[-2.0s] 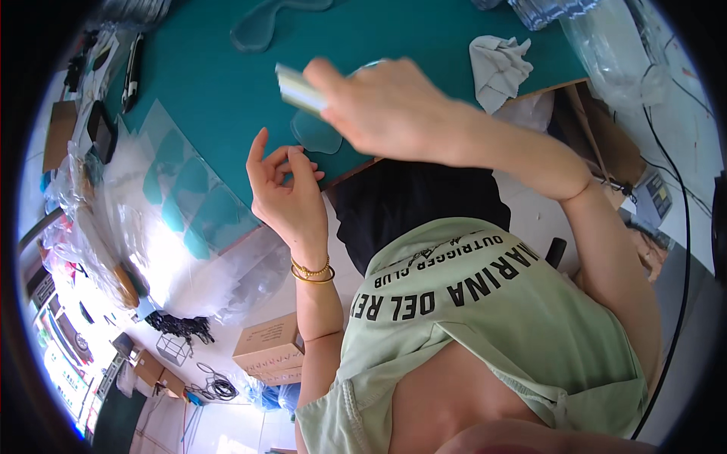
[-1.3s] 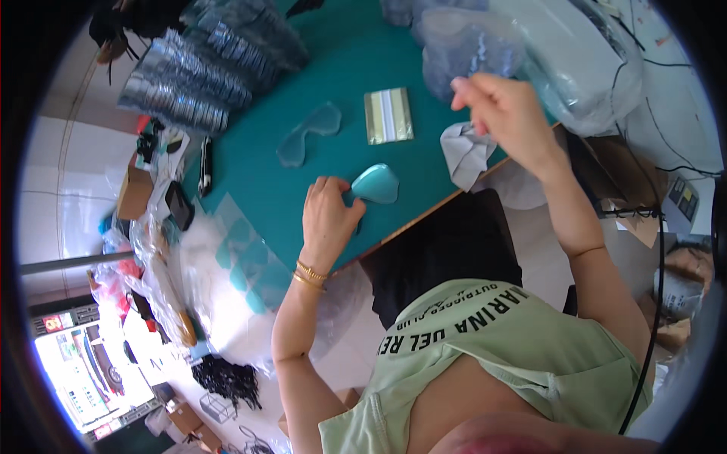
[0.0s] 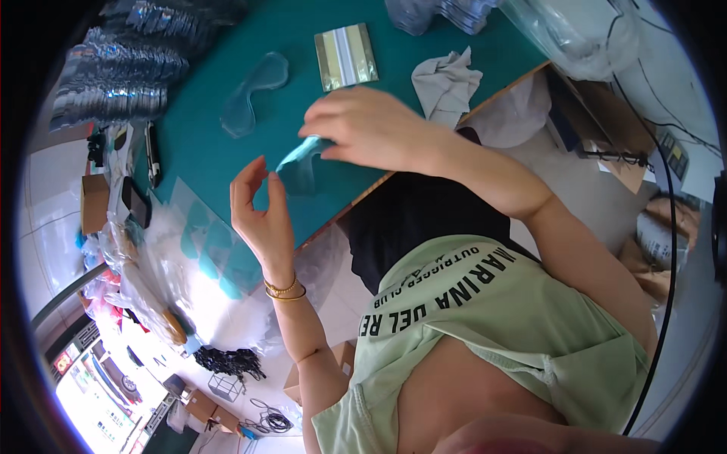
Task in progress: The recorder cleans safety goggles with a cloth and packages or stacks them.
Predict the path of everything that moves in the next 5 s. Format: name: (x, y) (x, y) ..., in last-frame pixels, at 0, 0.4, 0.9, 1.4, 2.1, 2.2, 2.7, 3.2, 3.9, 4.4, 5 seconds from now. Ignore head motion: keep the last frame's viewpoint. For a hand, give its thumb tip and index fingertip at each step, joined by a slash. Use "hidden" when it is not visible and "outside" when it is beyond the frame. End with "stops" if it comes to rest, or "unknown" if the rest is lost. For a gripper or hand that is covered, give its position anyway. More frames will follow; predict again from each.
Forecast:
white cleaning cloth: (445, 86) (436, 100) (308, 161) (314, 188) (348, 147) (373, 136) (438, 86) stops
goggle-shaped protective film: hidden hidden hidden hidden hidden hidden hidden (239, 270) (242, 246) (235, 260) (353, 199)
clear plastic backing sheet: (210, 241) (210, 241) (210, 241) (210, 241) (210, 241) (210, 241) (227, 242) (208, 236) (210, 211) (217, 215) (217, 215)
left hand: (271, 177)/(261, 162) (326, 195)/(280, 165) (328, 203)/(285, 177) (334, 204)/(290, 176) (325, 203)/(282, 177) (322, 206)/(277, 178) (257, 289)/(220, 301) (232, 284)/(212, 277) (238, 272)/(205, 271) (231, 279)/(214, 270) (300, 235)/(300, 225)
right hand: (338, 147)/(323, 130) (442, 85)/(437, 70) (318, 156)/(315, 149) (317, 177)/(320, 167) (350, 133)/(356, 126) (373, 117)/(379, 111) (319, 151)/(305, 145) (239, 285)/(230, 269) (211, 216)/(214, 210) (227, 207)/(214, 218) (398, 161)/(404, 150)

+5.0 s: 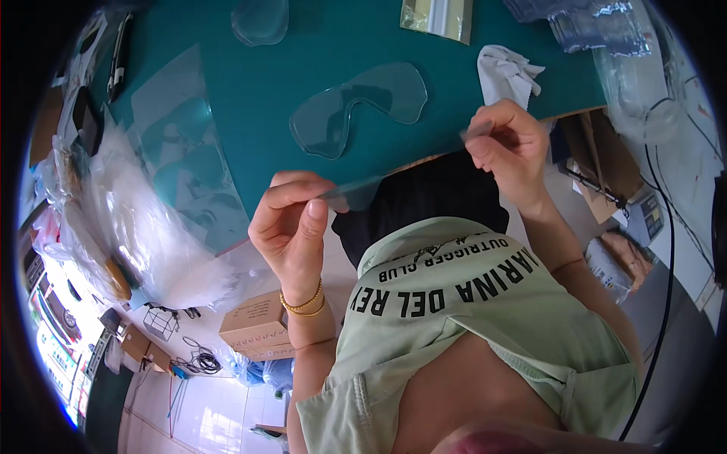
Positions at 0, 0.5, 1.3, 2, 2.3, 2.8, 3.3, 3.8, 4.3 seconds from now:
shiny rectangular squeegee card: (437, 15) (437, 15) (437, 15) (437, 15) (437, 15) (437, 15) (437, 15) (433, 13) (419, 57)
goggle-shaped protective film: (398, 170) (355, 99) (366, 185) (359, 105) (356, 105) (356, 103) (355, 103) (356, 100) (350, 95)
left hand: (317, 201)/(315, 186) (301, 141)/(278, 123) (300, 219)/(227, 222) (298, 140)/(253, 126) (296, 137)/(252, 123) (297, 133)/(251, 119) (295, 132)/(250, 119) (297, 131)/(261, 115) (299, 123)/(269, 107)
right hand: (459, 143)/(466, 131) (430, 102)/(431, 109) (450, 149)/(452, 145) (432, 95)/(436, 104) (426, 98)/(431, 107) (425, 99)/(431, 107) (424, 99)/(431, 108) (444, 29)/(476, 42) (423, 65)/(449, 45)

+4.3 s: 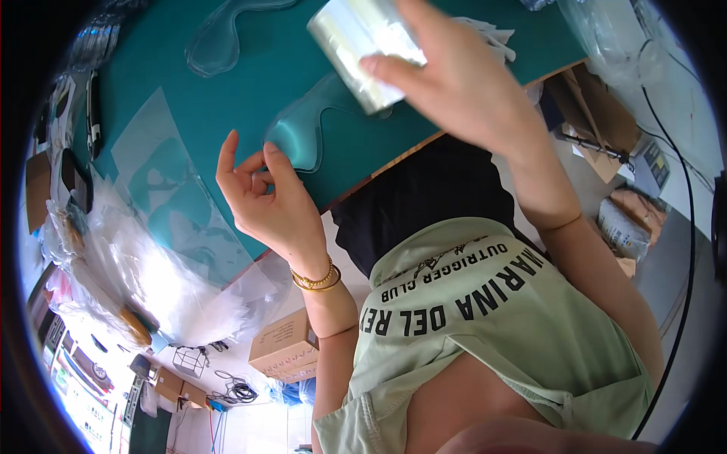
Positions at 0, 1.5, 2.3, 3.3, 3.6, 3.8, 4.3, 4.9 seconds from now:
shiny rectangular squeegee card: (366, 50) (350, 56) (315, 76) (280, 106) (305, 78) (276, 135) (295, 96) outside
clear goggle lens: (318, 107) (318, 107) (318, 107) (318, 107) (318, 107) (318, 107) (318, 107) (289, 78)
goggle-shaped protective film: (318, 107) (324, 106) (294, 126) (294, 147) (294, 147) (294, 147) (294, 147) (288, 79)
left hand: (271, 147)/(239, 138) (300, 109)/(220, 92) (268, 143)/(209, 137) (265, 168)/(230, 158) (263, 166)/(231, 156) (258, 173)/(229, 162) (264, 176)/(248, 161) (278, 101)/(263, 80)
right hand: (380, 58)/(404, 31) (369, 70)/(394, 49) (334, 87)/(356, 64) (296, 122)/(311, 94) (311, 99)/(335, 75) (293, 145)/(308, 115) (319, 98)/(335, 78) unknown

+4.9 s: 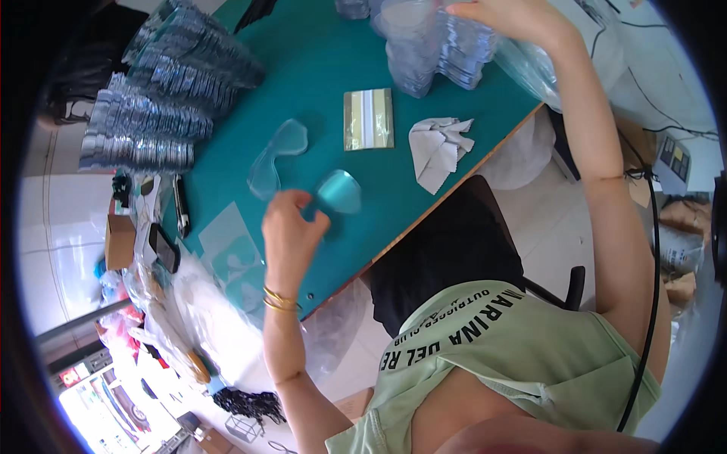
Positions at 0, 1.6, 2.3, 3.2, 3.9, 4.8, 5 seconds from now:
white cleaning cloth: (438, 151) (360, 229) (337, 250) (452, 159) (454, 144) stops
clear goggle lens: (318, 197) (266, 186) stops
clear goggle lens: (415, 16) (361, 213) stops
goggle-shaped protective film: hidden hidden hidden hidden (247, 273) (245, 262) (289, 254)
clear plastic backing sheet: (236, 257) (236, 257) (236, 257) (236, 257) (248, 262) (241, 282) (241, 282)
left hand: (314, 213)/(302, 199) (359, 263)/(320, 240) (356, 260)/(320, 237) (263, 280)/(235, 270) (234, 281)/(232, 275) (238, 280)/(242, 261) (284, 285)/(287, 279)
right hand: outside (362, 218)/(362, 214) (343, 242)/(346, 237) (453, 125)/(450, 117) (237, 272)/(230, 265) (278, 269)/(279, 261) (340, 237)/(333, 205)

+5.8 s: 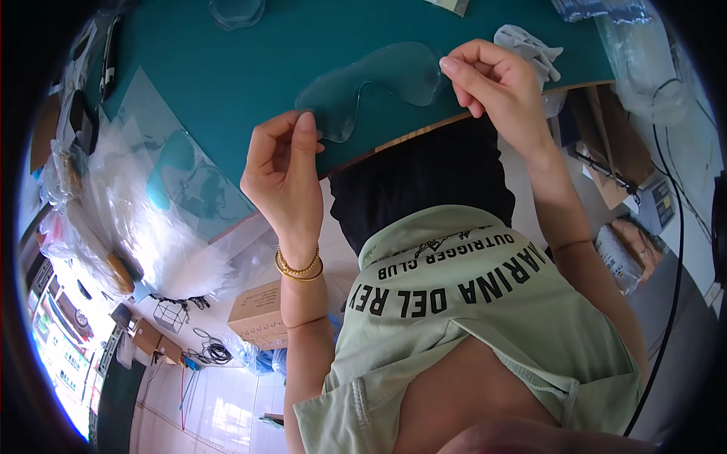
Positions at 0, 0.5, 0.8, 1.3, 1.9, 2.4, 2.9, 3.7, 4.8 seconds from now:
shiny rectangular squeegee card: (450, 5) (450, 5) (450, 5) (450, 5) (440, 6) (437, 25) (458, 40) (404, 33) (351, 42)
goggle-shaped protective film: (368, 79) (367, 78) (367, 76) (367, 77) (363, 79) (367, 78) (365, 75) (360, 80) (330, 100)
left hand: (311, 119)/(306, 118) (311, 110)/(288, 97) (312, 109)/(286, 97) (313, 110)/(285, 97) (314, 112)/(286, 99) (315, 110)/(286, 97) (309, 113)/(282, 98) (297, 126)/(266, 107) (312, 118)/(280, 96)
right hand: (448, 63)/(446, 74) (432, 59)/(436, 70) (433, 59)/(435, 70) (432, 57)/(437, 69) (448, 12)/(477, 10) (433, 30)/outside (466, 54)/(495, 28) (405, 51)/(428, 22) (368, 63)/(390, 38)

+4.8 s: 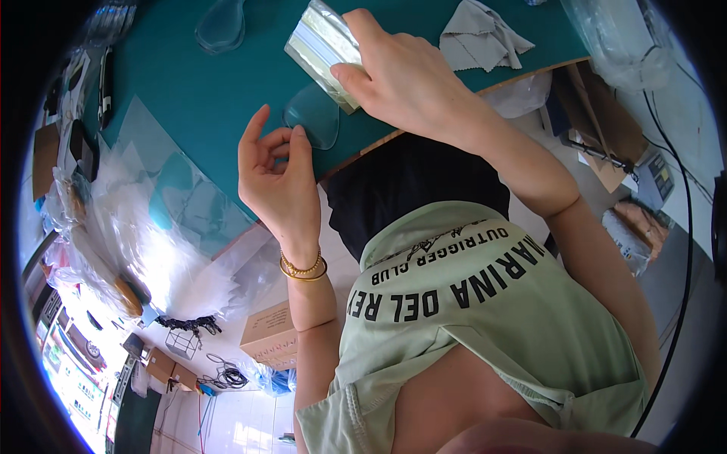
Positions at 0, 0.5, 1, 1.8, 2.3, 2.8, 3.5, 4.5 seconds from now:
shiny rectangular squeegee card: (331, 54) (303, 81) (297, 85) (329, 13) (329, 13) (329, 13) (329, 13) hidden
left hand: (300, 130)/(268, 112) (299, 130)/(263, 115) (294, 131)/(263, 118) (291, 132)/(259, 117) (293, 130)/(245, 118) (261, 129)/(286, 117) (309, 107)/(300, 119) (284, 136)/(281, 143)
right hand: (347, 72)/(365, 46) (326, 93)/(342, 60) (324, 90)/(343, 60) (317, 90)/(315, 77) (310, 94)/(303, 100) (306, 94)/(296, 97) (304, 97)/(297, 99) (324, 59)/(320, 45)

